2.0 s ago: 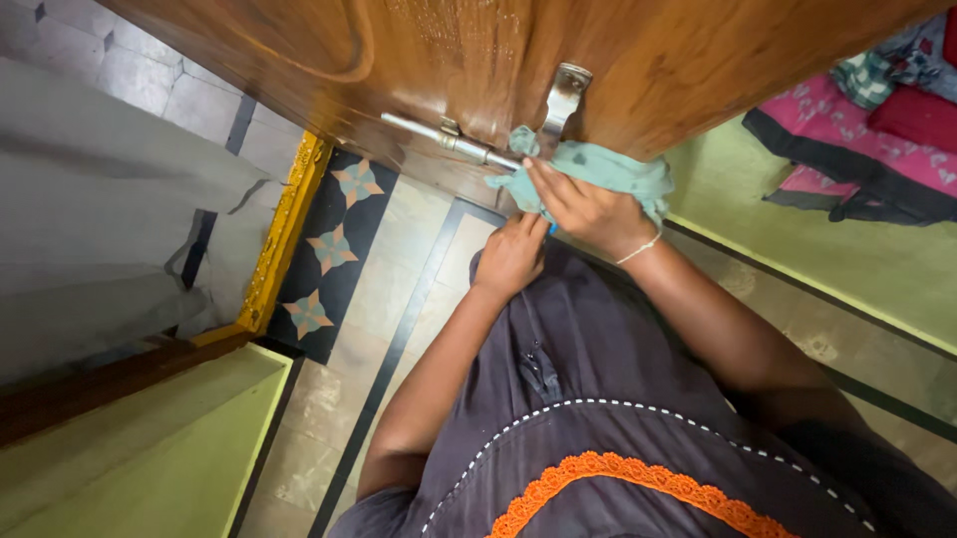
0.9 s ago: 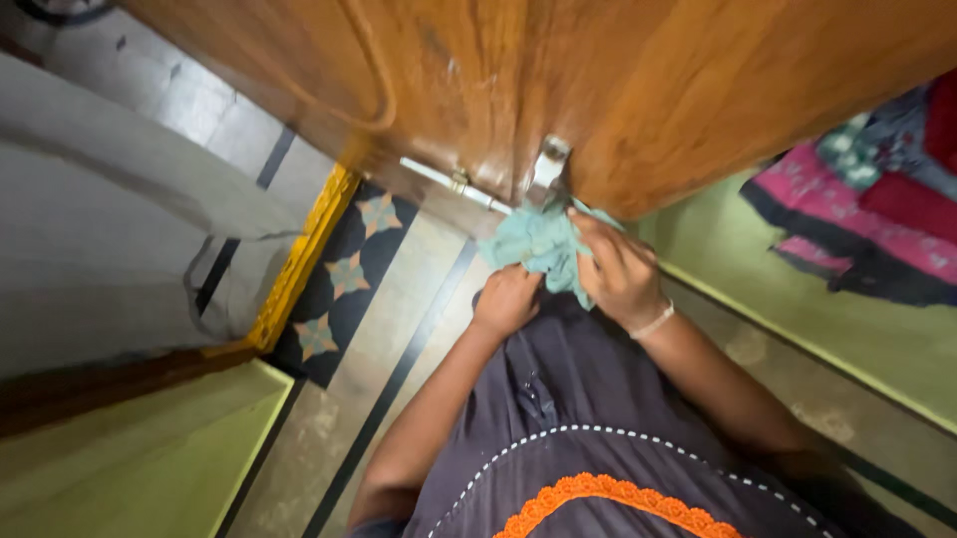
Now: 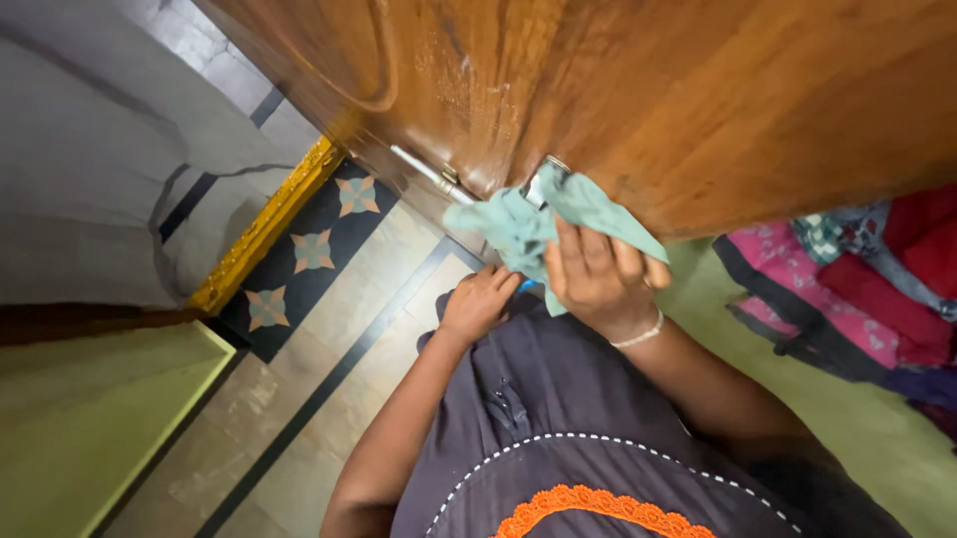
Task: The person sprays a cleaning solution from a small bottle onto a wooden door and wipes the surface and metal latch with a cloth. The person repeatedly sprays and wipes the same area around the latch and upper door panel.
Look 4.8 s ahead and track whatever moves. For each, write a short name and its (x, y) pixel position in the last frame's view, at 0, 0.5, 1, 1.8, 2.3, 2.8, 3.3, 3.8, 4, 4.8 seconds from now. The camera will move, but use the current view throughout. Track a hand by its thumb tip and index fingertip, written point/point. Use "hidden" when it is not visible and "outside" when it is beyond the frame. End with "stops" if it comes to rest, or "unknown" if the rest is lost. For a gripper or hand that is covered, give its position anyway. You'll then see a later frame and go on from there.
light green cloth: (546, 217) (551, 204) (561, 202) (570, 190) (663, 197) (652, 157) (639, 194) (630, 184) (591, 196) (540, 242)
small clear spray bottle with blue cap: (526, 287) (524, 294) (525, 291) (510, 295) (506, 296) (519, 298) (540, 292) (548, 302) (546, 308) (495, 350)
left hand: (504, 311)/(519, 277) (518, 305)/(521, 279) (515, 301)/(523, 277) (498, 310)/(510, 283) (486, 310)/(516, 279) (501, 315)/(520, 282) (526, 315)/(533, 276) (536, 333)/(539, 300) (534, 335)/(540, 302) (517, 346)/(504, 300)
right hand: (551, 236)/(565, 204) (551, 228)/(547, 192) (563, 236)/(556, 199) (551, 206)/(551, 160) (650, 200)/(775, 170) (641, 187)/(663, 99) (580, 226)/(609, 159) (672, 199)/(665, 142) (624, 201)/(609, 145) (528, 276)/(512, 258)

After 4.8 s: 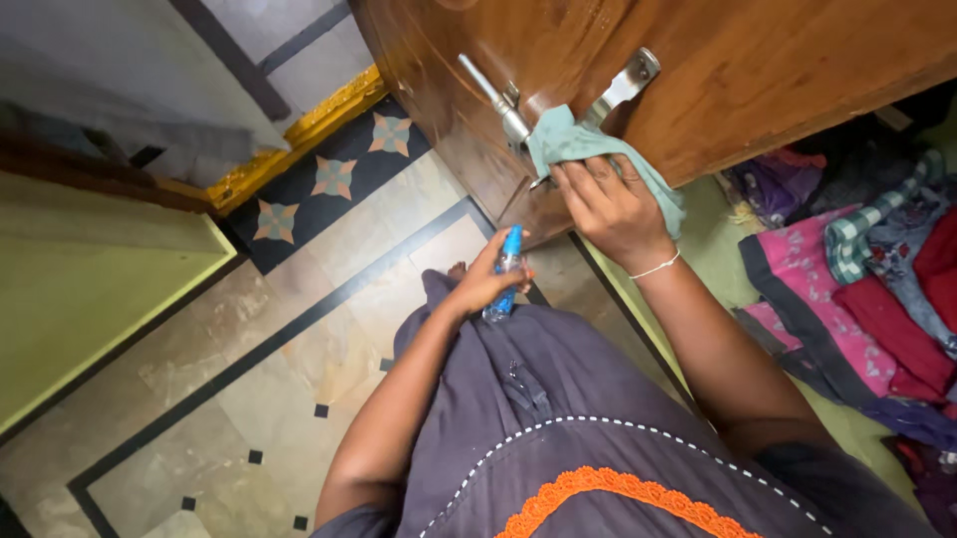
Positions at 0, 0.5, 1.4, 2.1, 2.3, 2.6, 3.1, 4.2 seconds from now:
light green cloth: (591, 152) (602, 100) (672, 144) (673, 135) (677, 142) stops
small clear spray bottle with blue cap: (505, 276) (494, 231) (479, 124) (516, 37) (524, 32) (517, 28) (522, 38) (524, 73)
left hand: (528, 277)/(526, 232) (517, 244)/(494, 185) (519, 141)/(472, 64) (562, 47)/outside (560, 38)/outside (555, 30)/outside (550, 41)/outside (553, 82)/(521, 10)
right hand: (569, 186)/(559, 163) (560, 147)/(557, 107) (658, 159)/(657, 144) (654, 140)/(652, 151) (655, 147)/(657, 159) (648, 156)/(654, 160) (648, 158)/(655, 163) (657, 142)/(653, 155)

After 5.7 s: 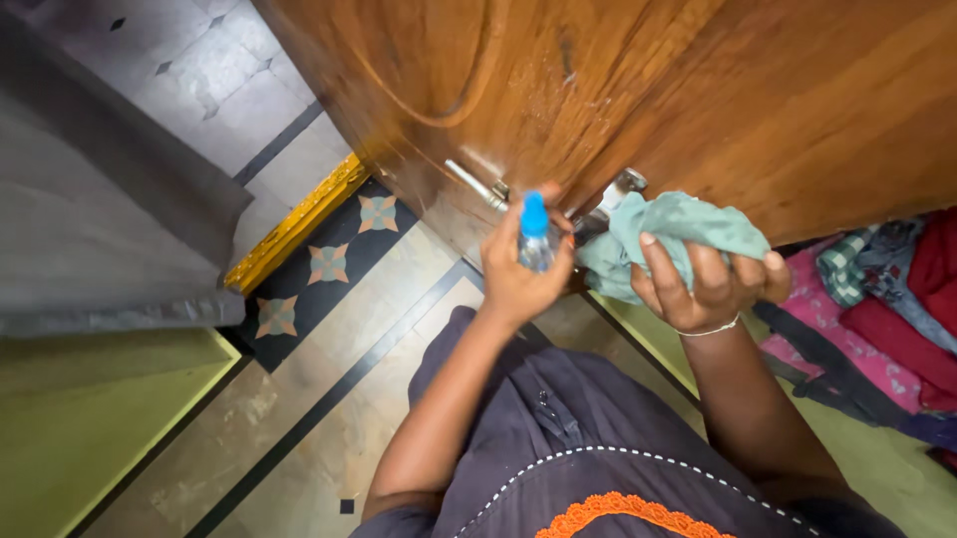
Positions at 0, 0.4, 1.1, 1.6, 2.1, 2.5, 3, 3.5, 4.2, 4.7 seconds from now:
light green cloth: (670, 239) (627, 232) (560, 237) (582, 243) (539, 289) (434, 278) (468, 227) (427, 206) (504, 115) (527, 105)
small clear spray bottle with blue cap: (535, 236) (579, 302) (544, 309) (580, 319) (826, 330) (821, 309) (789, 306) (748, 303) (636, 292) (649, 296)
left hand: (572, 240)/(547, 188) (604, 326)/(617, 274) (565, 303)/(533, 234) (569, 325)/(571, 248) (456, 275)/(470, 228) (409, 231)/(412, 201) (421, 224)/(425, 197) (447, 239)/(385, 200) (569, 163)/(558, 132) (597, 171)/(595, 133)
right hand: (640, 249)/(644, 234) (624, 277)/(633, 239) (568, 370)/(555, 291) (555, 332)/(581, 275) (748, 293)/(871, 287) (756, 266)/(841, 265) (733, 265)/(854, 321) (730, 261)/(763, 334) (637, 230)/(668, 232) (643, 228)/(680, 227)

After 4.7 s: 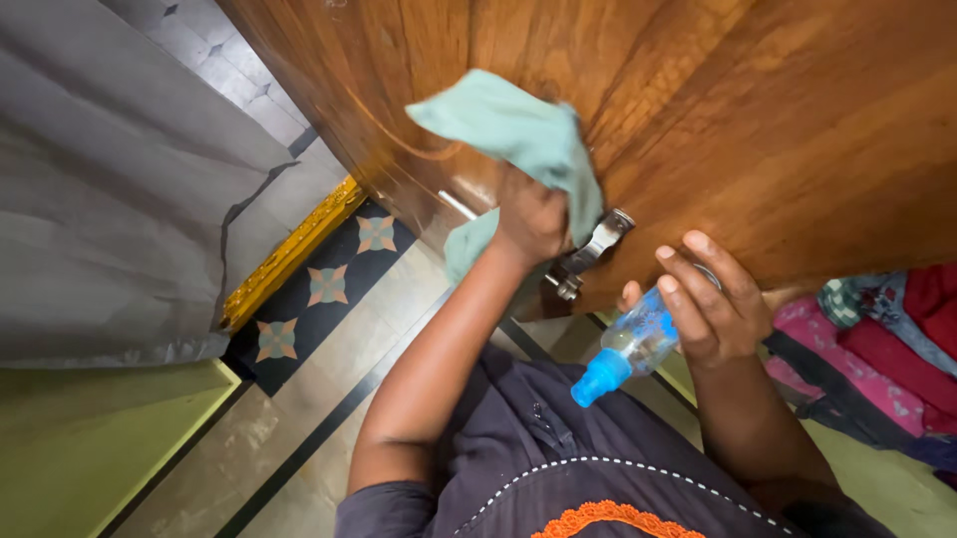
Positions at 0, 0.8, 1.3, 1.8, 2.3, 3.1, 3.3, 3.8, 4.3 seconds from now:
light green cloth: (516, 142) (497, 194) (502, 132) (527, 183) (502, 188) (486, 172) (476, 147) (507, 191) (550, 193)
small clear spray bottle with blue cap: (640, 341) (639, 341) (639, 345) (641, 344) (636, 343) (640, 345) (639, 344) (639, 342) (601, 322)
left hand: (587, 205)/(584, 169) (532, 227)/(532, 206) (538, 189)/(545, 159) (561, 237)/(558, 226) (540, 236)/(534, 215) (522, 199)/(511, 167) (510, 183)/(504, 153) (551, 207)/(566, 188) (602, 198)/(613, 191)
right hand: (632, 270)/(668, 273) (633, 272)/(668, 279) (634, 272)/(668, 278) (639, 275)/(672, 279) (632, 273)/(667, 280) (634, 274)/(671, 279) (636, 274)/(672, 279) (635, 271)/(674, 278) (621, 261)/(647, 268)

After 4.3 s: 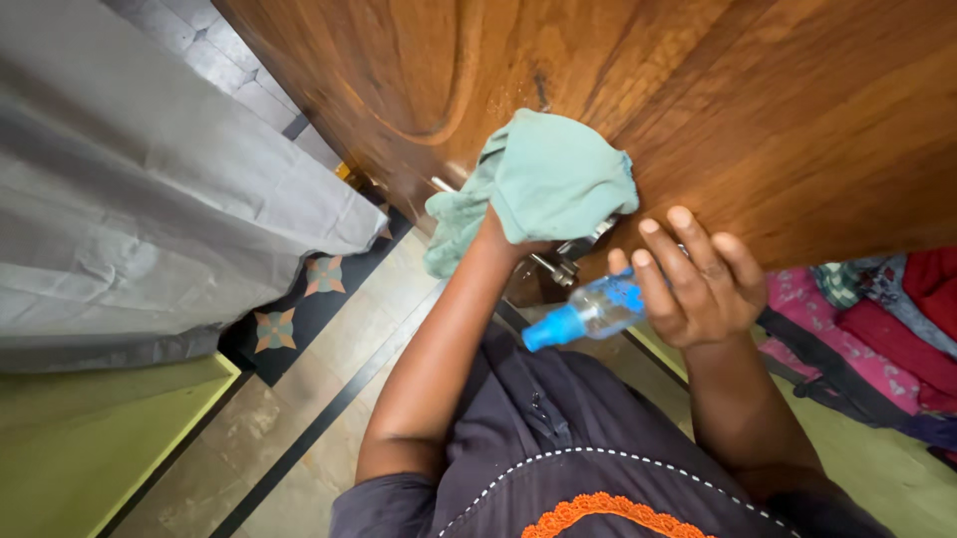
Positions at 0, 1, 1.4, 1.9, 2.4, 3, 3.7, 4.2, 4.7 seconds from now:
light green cloth: (541, 179) (534, 153) (484, 169) (540, 146) (493, 172) (501, 77) (468, 142) (484, 128) (523, 163)
small clear spray bottle with blue cap: (595, 311) (535, 294) (536, 297) (573, 314) (571, 312) (574, 307) (572, 305) (567, 305) (563, 322)
left hand: (595, 183)/(607, 176) (562, 190)/(579, 165) (507, 205)/(517, 177) (579, 188)/(581, 162) (542, 196)/(519, 154) (559, 157)/(536, 85) (522, 185)/(484, 127) (545, 187)/(517, 129) (577, 198)/(579, 178)
right hand: (615, 248)/(642, 254) (567, 260)/(567, 247) (561, 259)/(567, 253) (603, 266)/(609, 270) (599, 261)/(609, 270) (599, 257)/(611, 265) (598, 254)/(611, 266) (596, 254)/(609, 265) (581, 275)/(597, 274)

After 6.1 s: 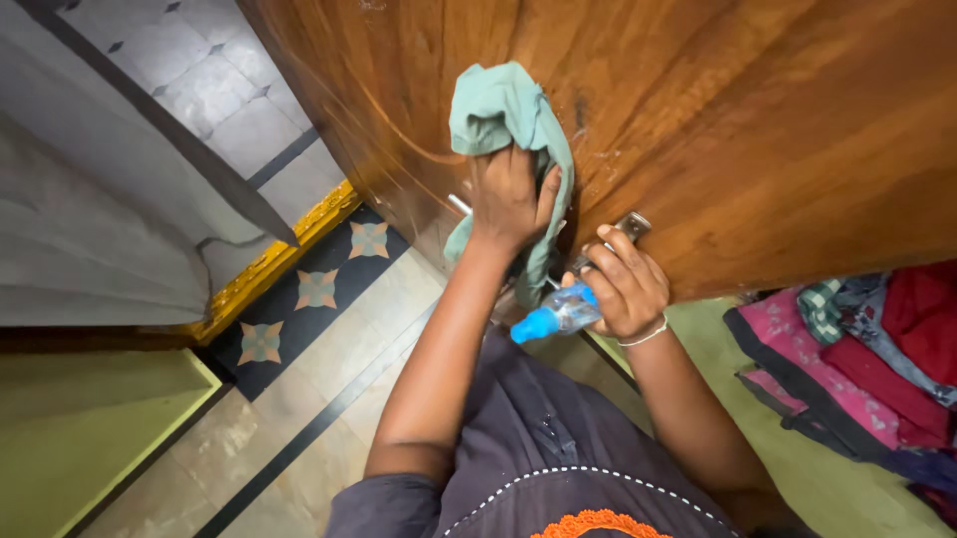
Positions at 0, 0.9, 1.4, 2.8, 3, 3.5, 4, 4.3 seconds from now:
light green cloth: (505, 120) (485, 142) (487, 129) (518, 199) (524, 190) (525, 233) (507, 330) (593, 312)
small clear spray bottle with blue cap: (565, 311) (563, 311) (565, 312) (564, 315) (563, 314) (620, 262) (619, 284) (578, 257)
left hand: (560, 167)/(529, 115) (536, 183)/(510, 139) (531, 170)/(510, 130) (575, 228)/(570, 211) (580, 220)/(570, 195) (525, 232)/(507, 225) (641, 299)/(626, 262) (545, 287)/(523, 255)
right hand: (566, 268)/(587, 267) (563, 262)/(585, 265) (563, 263)/(587, 267) (568, 264)/(590, 270) (568, 263)/(590, 269) (580, 260)/(615, 234) (579, 299)/(607, 244) (587, 361)/(662, 256)

